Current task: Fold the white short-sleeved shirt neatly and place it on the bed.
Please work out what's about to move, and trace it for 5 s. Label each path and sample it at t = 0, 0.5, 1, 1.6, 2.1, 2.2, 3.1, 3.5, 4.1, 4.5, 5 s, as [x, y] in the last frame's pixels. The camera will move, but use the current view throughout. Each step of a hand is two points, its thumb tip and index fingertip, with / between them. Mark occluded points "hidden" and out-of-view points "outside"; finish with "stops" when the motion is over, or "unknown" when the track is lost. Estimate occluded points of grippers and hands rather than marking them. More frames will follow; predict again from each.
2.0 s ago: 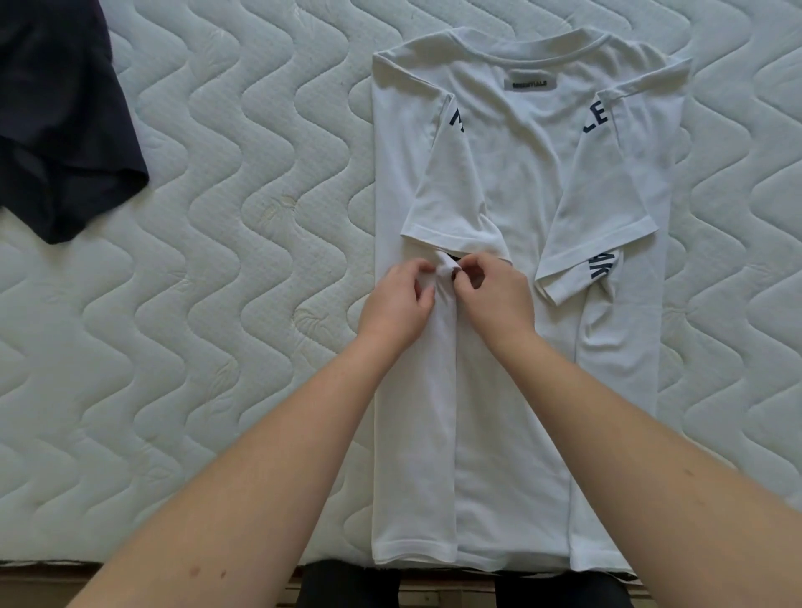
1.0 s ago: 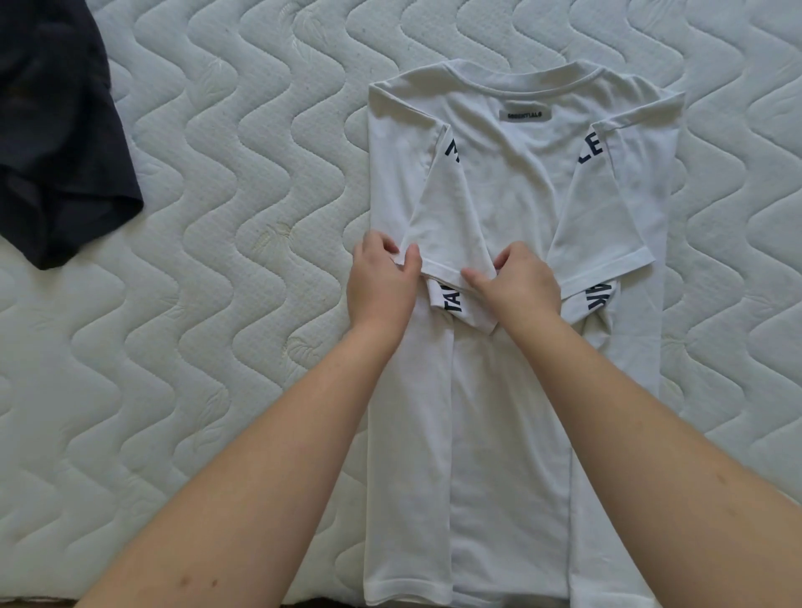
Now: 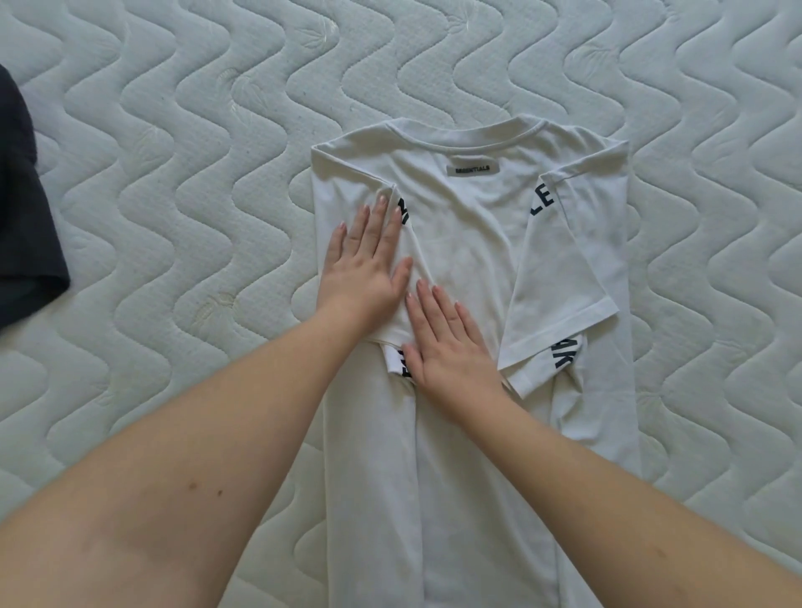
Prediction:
white short-sleeved shirt: [479, 382] [479, 382] [479, 382] [463, 356] [469, 334] [470, 326] [478, 314] [470, 326] [471, 348] [470, 339] [475, 351]
left hand: [405, 260]/[390, 209] [400, 263]/[390, 213] [396, 270]/[390, 217] [395, 271]/[389, 215] [397, 269]/[389, 218] [398, 269]/[389, 220] [400, 273]/[392, 217] [401, 269]/[390, 219] [333, 172]/[335, 155] [318, 166]/[310, 158] [332, 164]/[293, 159]
right hand: [412, 340]/[416, 293] [510, 193]/[523, 143] [500, 155]/[518, 118] [577, 156]/[596, 151] [558, 125]/[572, 110] [570, 112]/[583, 96] [311, 151]/[323, 139] [388, 159]/[385, 137] [391, 186]/[403, 193] [376, 183]/[392, 190] [409, 281]/[438, 279]

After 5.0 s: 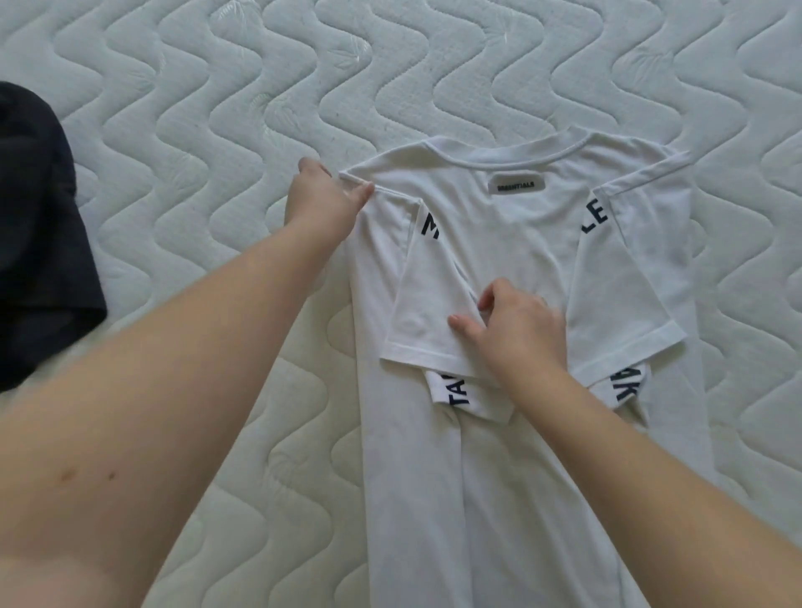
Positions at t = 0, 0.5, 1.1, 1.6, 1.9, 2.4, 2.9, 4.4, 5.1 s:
white short-sleeved shirt: [526, 382] [536, 428] [534, 418] [529, 421] [526, 419] [565, 495] [582, 535] outside [548, 522]
left hand: [368, 184]/[327, 180] [386, 369]/[385, 374] [370, 566]/[388, 568] outside outside outside outside outside [381, 361]/[388, 351]
right hand: [452, 307]/[483, 304] [455, 495]/[471, 461] outside outside outside outside outside unknown

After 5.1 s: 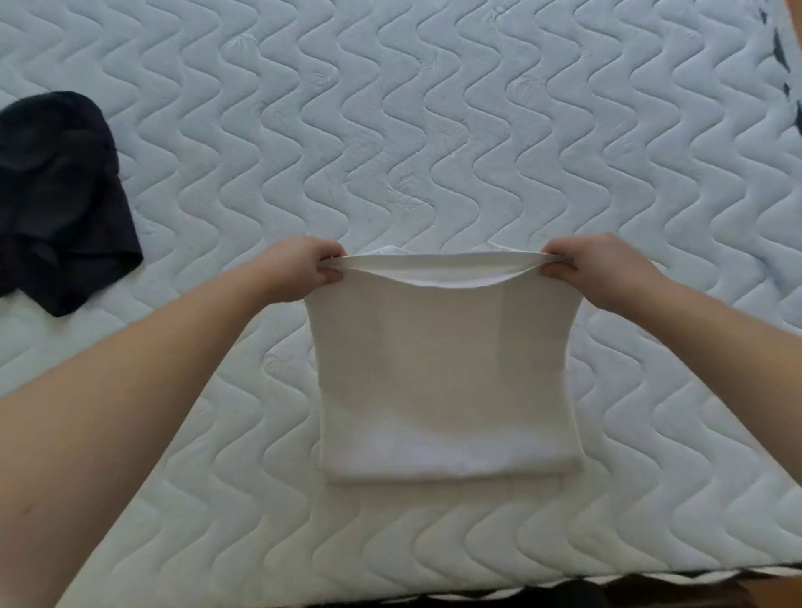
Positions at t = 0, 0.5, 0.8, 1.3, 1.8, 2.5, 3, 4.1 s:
white short-sleeved shirt: [445, 370] [444, 360] [446, 358] [445, 346] [454, 138] [434, 282] stops
left hand: [339, 270]/[344, 266] [351, 255]/[352, 247] [378, 269]/[362, 252] [363, 267]/[363, 261] [260, 120]/[272, 119] [362, 412]/[357, 372] [318, 340]/[316, 338] [327, 346]/[321, 359]
right hand: [544, 265]/[547, 267] [512, 253]/[517, 244] [507, 267]/[522, 252] [538, 260]/[538, 253] [659, 138]/[626, 119] [545, 406]/[543, 371] [546, 340]/[548, 359] [528, 345]/[535, 354]

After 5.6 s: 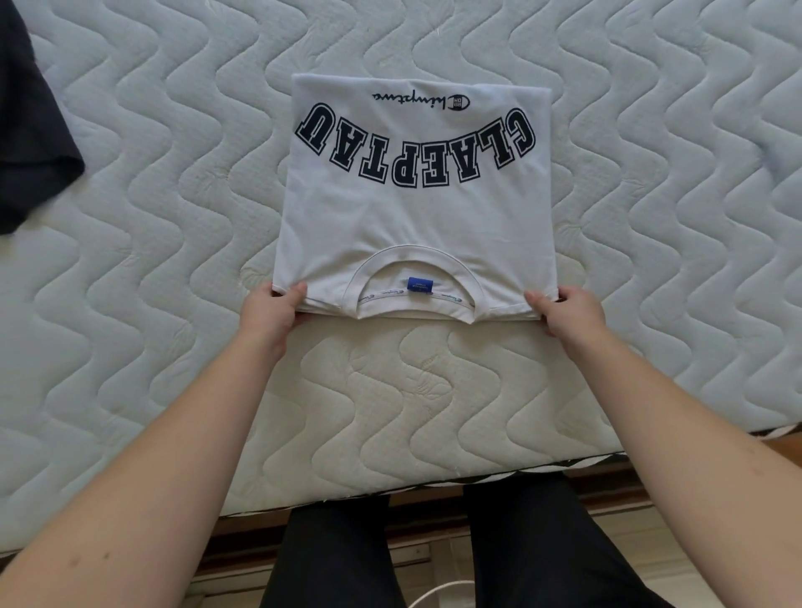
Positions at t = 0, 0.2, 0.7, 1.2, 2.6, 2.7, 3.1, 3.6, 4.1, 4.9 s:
white short-sleeved shirt: [417, 201] [417, 220] [387, 255] [371, 259] [389, 282] [387, 277] [383, 278] [390, 275] [335, 303] hidden
left hand: [304, 285]/[298, 283] [296, 291]/[289, 288] [236, 252]/[231, 249] [228, 313]/[223, 304] [410, 397]/[402, 397] [412, 397]/[400, 395] [444, 377]/[427, 367] [413, 371]/[418, 362] [275, 396]/[299, 387] unknown
right hand: [522, 293]/[531, 301] [513, 324]/[521, 332] [407, 396]/[419, 416] [383, 342]/[381, 342] [272, 277]/[233, 288] [265, 264]/[200, 260] [261, 263]/[236, 225] [277, 255]/[273, 226] [366, 205]/[398, 208] unknown

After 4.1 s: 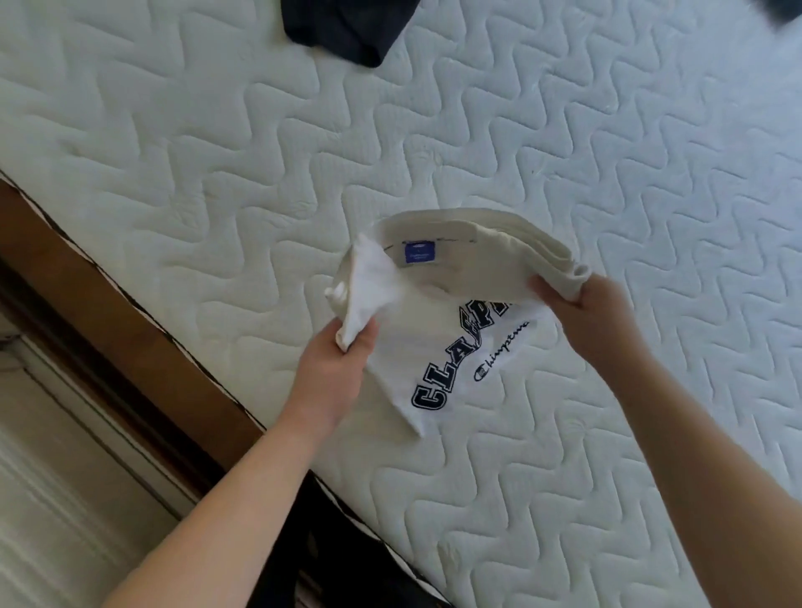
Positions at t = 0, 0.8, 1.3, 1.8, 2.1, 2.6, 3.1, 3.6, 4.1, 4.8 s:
white short-sleeved shirt: [445, 307] outside hidden hidden outside outside outside outside outside outside
right hand: [532, 283]/[552, 306] outside unknown

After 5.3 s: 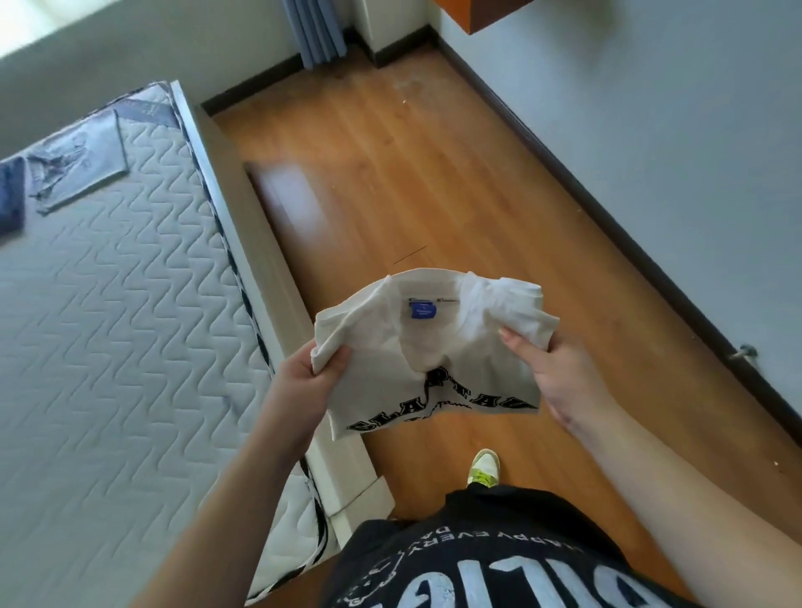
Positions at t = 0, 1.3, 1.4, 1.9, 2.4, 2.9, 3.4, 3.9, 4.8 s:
white short-sleeved shirt: [434, 353] [295, 51] [295, 28] outside outside outside outside [49, 2] [30, 25]
left hand: [345, 343]/[354, 349] [236, 37]/[244, 34] [238, 23]/[244, 17] outside outside outside outside [27, 32]/[25, 30] [18, 47]/[12, 41]
right hand: [499, 330]/[496, 320] [334, 14]/[334, 15] outside outside outside outside outside outside [24, 10]/[28, 16]

